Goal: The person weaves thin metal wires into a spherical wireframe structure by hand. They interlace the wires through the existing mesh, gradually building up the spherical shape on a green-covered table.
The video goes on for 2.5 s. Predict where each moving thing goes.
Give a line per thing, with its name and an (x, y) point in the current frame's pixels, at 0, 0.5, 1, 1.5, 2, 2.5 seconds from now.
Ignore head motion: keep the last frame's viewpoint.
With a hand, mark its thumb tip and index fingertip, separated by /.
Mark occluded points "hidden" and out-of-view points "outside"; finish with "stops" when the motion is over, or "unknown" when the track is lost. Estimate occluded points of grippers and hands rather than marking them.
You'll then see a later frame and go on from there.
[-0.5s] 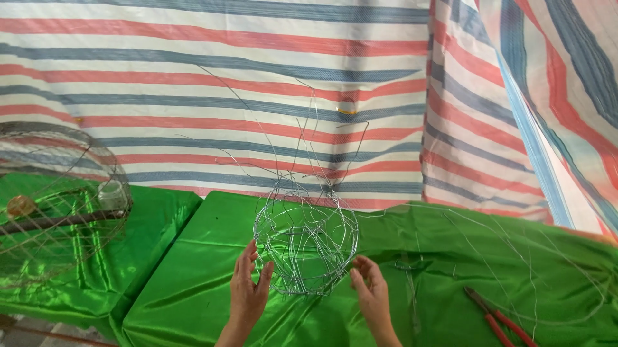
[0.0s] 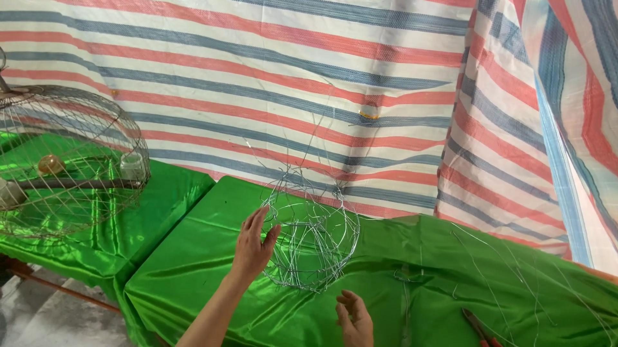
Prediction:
spherical wire frame: (309, 238) (309, 238) (309, 238) (302, 233) (292, 230) (302, 217)
left hand: (278, 228)/(267, 207) (288, 211)/(284, 195) (288, 241)/(284, 216) (300, 265)/(289, 233) (286, 249)/(276, 219) (281, 220)/(274, 201)
right hand: (339, 307)/(340, 294) outside/(355, 336) outside/(364, 342) outside (359, 345)/(361, 338) (342, 333)/(340, 327)

